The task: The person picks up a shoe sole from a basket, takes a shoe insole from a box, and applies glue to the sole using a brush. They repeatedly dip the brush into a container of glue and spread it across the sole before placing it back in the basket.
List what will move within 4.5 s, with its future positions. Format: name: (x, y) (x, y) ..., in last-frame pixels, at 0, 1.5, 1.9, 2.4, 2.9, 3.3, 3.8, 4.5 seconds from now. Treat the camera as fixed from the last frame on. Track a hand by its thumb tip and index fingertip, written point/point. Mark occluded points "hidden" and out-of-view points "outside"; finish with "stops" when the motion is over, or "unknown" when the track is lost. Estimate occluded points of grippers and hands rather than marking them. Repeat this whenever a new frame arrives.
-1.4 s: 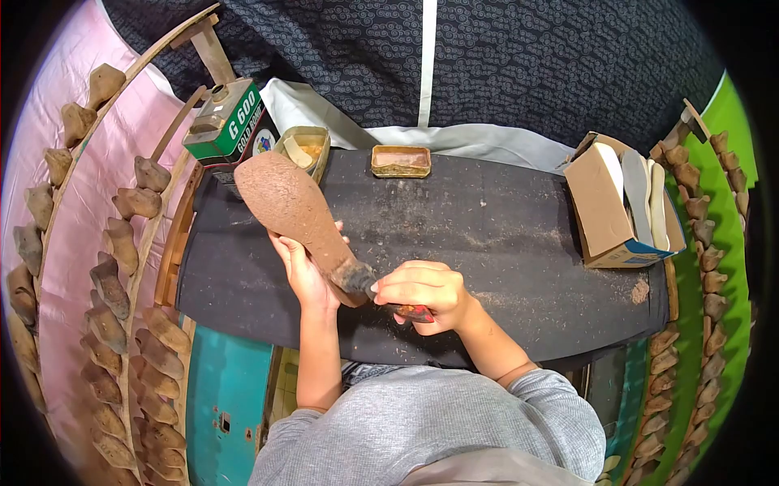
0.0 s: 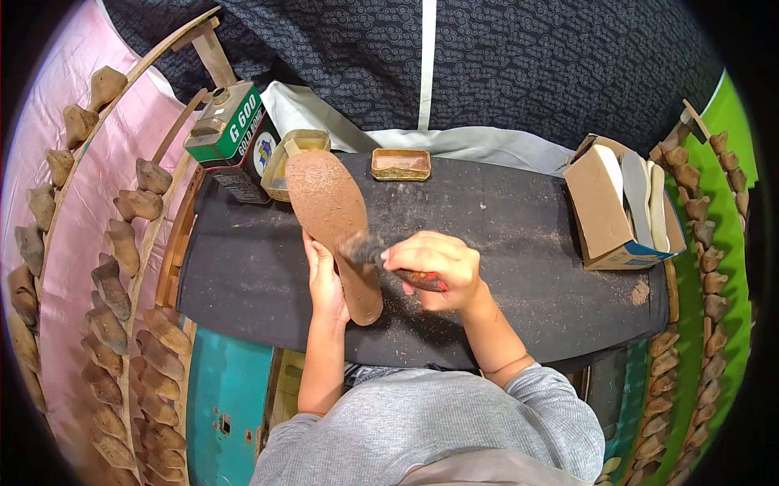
brown shoe sole: (337, 231) (323, 229) (332, 231) (311, 228) (303, 227) stops
glue brush with dark and red handle: (392, 262) (394, 292) (396, 253) (390, 293) (384, 291) (383, 283) (367, 271) (383, 311)
left hand: (311, 241)/(313, 217) (303, 242)/(308, 216) (310, 242)/(318, 217) (292, 239)/(297, 216) (285, 239)/(287, 218) stops
right hand: (400, 279)/(392, 261) (413, 299)/(395, 294) (403, 273)/(398, 256) (410, 304)/(396, 292) (402, 299)/(389, 288) (401, 298)/(392, 282) (384, 296)/(373, 280) (401, 321)/(385, 314)

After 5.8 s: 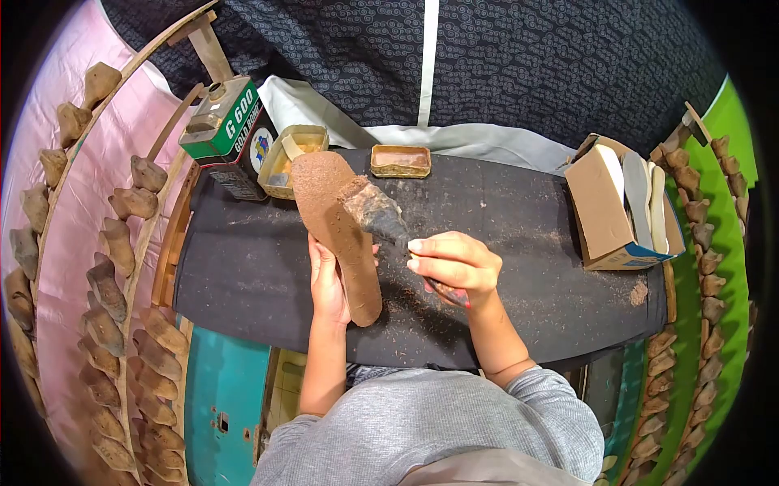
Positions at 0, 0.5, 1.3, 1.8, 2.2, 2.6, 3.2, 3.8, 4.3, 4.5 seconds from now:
brown shoe sole: (341, 232) (334, 233) (351, 222) (363, 229) (372, 249) (391, 319) (386, 468) outside outside outside
glue brush with dark and red handle: (400, 241) (416, 165) (411, 165) (405, 161) stops
left hand: (316, 242)/(323, 218) (311, 241)/(318, 222) (327, 226)/(335, 208) (336, 232)/(347, 214) (343, 268)/(340, 246) (407, 359)/(356, 331) (411, 485)/(364, 482) outside outside outside
right hand: (411, 277)/(410, 261) (437, 174)/(422, 159) (409, 174)/(413, 156) (406, 216)/(416, 191) (390, 253)/(388, 232) (416, 325)/(408, 295) (401, 472)/(379, 456) outside outside outside

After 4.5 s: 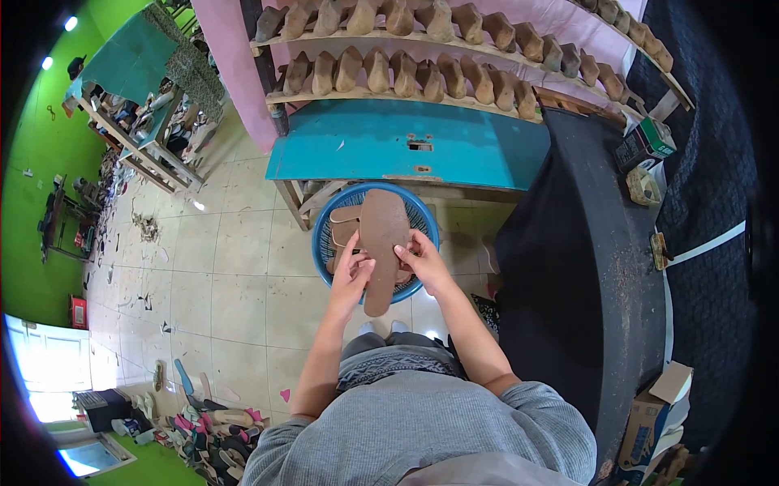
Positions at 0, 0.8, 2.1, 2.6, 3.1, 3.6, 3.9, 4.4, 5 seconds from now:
brown shoe sole: (383, 247) (381, 265) stops
tan shoe sole with gray back: (678, 414) (678, 414) (678, 414) (678, 414) (678, 414) (678, 414) (678, 414) (674, 417) (693, 401)
left hand: (377, 266)/(357, 234) (356, 285)/(365, 260) (387, 268)/(385, 264) (537, 353)/(534, 349) (607, 426)/(607, 423) (652, 432)/(657, 429) (668, 424)/(670, 422) (666, 421)/(668, 419) (662, 404)/(664, 400)
right hand: (394, 247)/(397, 237) (401, 268)/(416, 247) (469, 302)/(477, 301) (574, 421)/(577, 423) (616, 461)/(617, 464) (656, 446)/(659, 449) (667, 426)/(673, 427) (660, 424)/(671, 426) (678, 427)/(683, 410)

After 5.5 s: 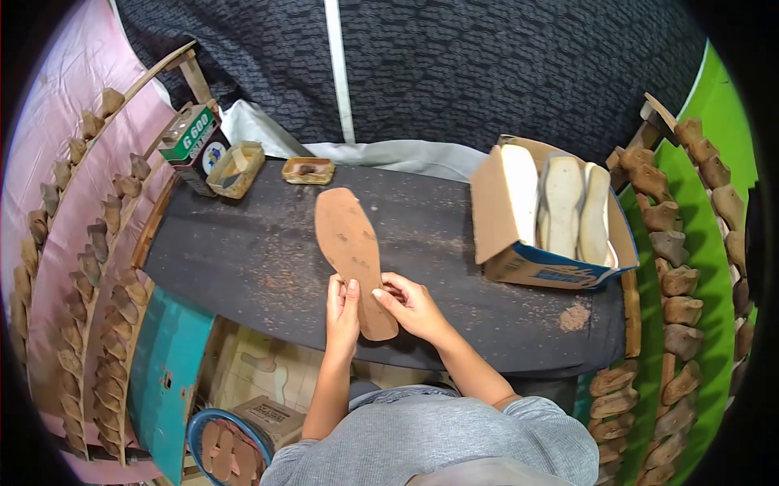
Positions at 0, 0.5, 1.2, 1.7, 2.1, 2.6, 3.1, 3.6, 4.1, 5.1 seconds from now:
glue brush with dark and red handle: (313, 170) (313, 170) (313, 170) (304, 167) (324, 162) (327, 161) (319, 155) (290, 210) (301, 214) (302, 218)
tan shoe sole with gray back: (354, 258) (255, 258) (266, 242) (260, 246) (265, 242) (272, 240) (266, 237) (262, 241) stops
left hand: (351, 281)/(357, 274) (249, 265)/(256, 250) (250, 244)/(282, 235) (246, 250)/(276, 241) (252, 246)/(281, 238) (259, 243)/(288, 237) (251, 242)/(281, 233) (242, 251)/(275, 241) (250, 252)/(273, 241) (251, 250)/(267, 236)
right hand: (375, 295)/(372, 278) (295, 287)/(284, 276) (300, 193)/(308, 165) (297, 167)/(297, 162) (316, 151)/(316, 148) (322, 149)/(320, 145) (314, 150)/(313, 143) (285, 216)/(275, 205) (288, 222)/(283, 213) (294, 223)/(284, 212)

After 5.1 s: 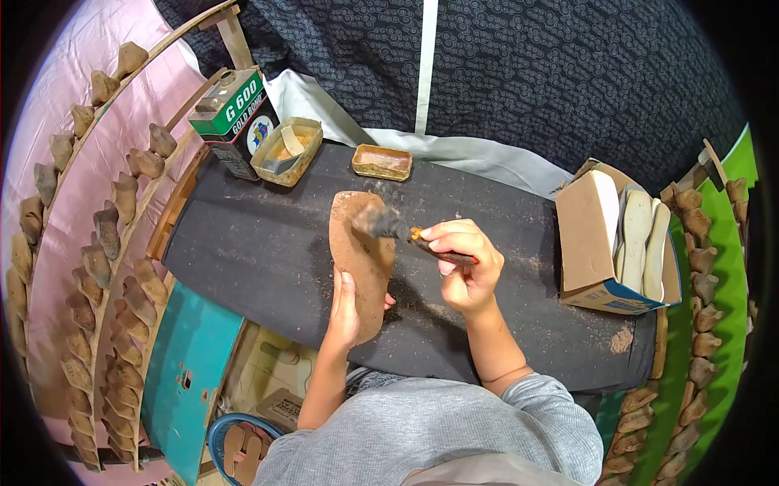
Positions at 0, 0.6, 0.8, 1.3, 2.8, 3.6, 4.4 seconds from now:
glue brush with dark and red handle: (411, 234) (389, 248) (393, 248) (385, 248) (382, 272) (393, 290) (388, 296)
tan shoe sole with gray back: (363, 265) (362, 260) (361, 260) (361, 259) (346, 248) (353, 254) (345, 247)
left hand: (341, 271)/(354, 249) (343, 266)/(355, 248) (341, 266)/(350, 244) (346, 266)/(354, 245) (305, 263)/(337, 237) (316, 266)/(348, 243) (307, 260)/(344, 231)
right hand: (433, 254)/(436, 244) (408, 268)/(409, 263) (411, 271)/(412, 266) (392, 282)/(394, 267) (396, 301)/(394, 287) (406, 314)/(403, 301) (406, 324)/(400, 313)

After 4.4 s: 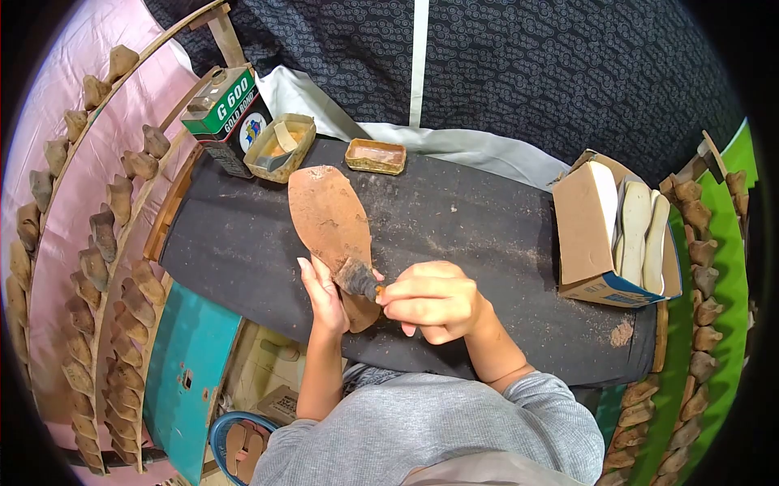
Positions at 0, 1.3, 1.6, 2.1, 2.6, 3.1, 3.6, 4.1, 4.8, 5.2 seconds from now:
glue brush with dark and red handle: (379, 293) (399, 256) (388, 262) (404, 245) (415, 226) (420, 216) (413, 230) (422, 228) (424, 213) (411, 254)
tan shoe sole with gray back: (337, 243) (347, 248) (351, 246) (350, 247) (354, 247) (354, 246) (351, 249) (349, 247) (350, 250) (339, 246)
left hand: (298, 257)/(336, 227) (313, 256)/(363, 251) (314, 255)/(365, 250) (314, 255)/(369, 252) (321, 254)/(369, 251) (318, 255)/(370, 250) (317, 255)/(367, 249) (314, 254)/(367, 250) (312, 260)/(372, 255) (304, 257)/(360, 247)
right hand: (398, 320)/(391, 310) (409, 294)/(409, 279) (401, 301)/(402, 290) (419, 275)/(421, 263) (425, 256)/(429, 245) (429, 248)/(431, 237) (429, 248)/(427, 238) (441, 241)/(442, 229) (446, 233)/(448, 225) (427, 271)/(427, 261)

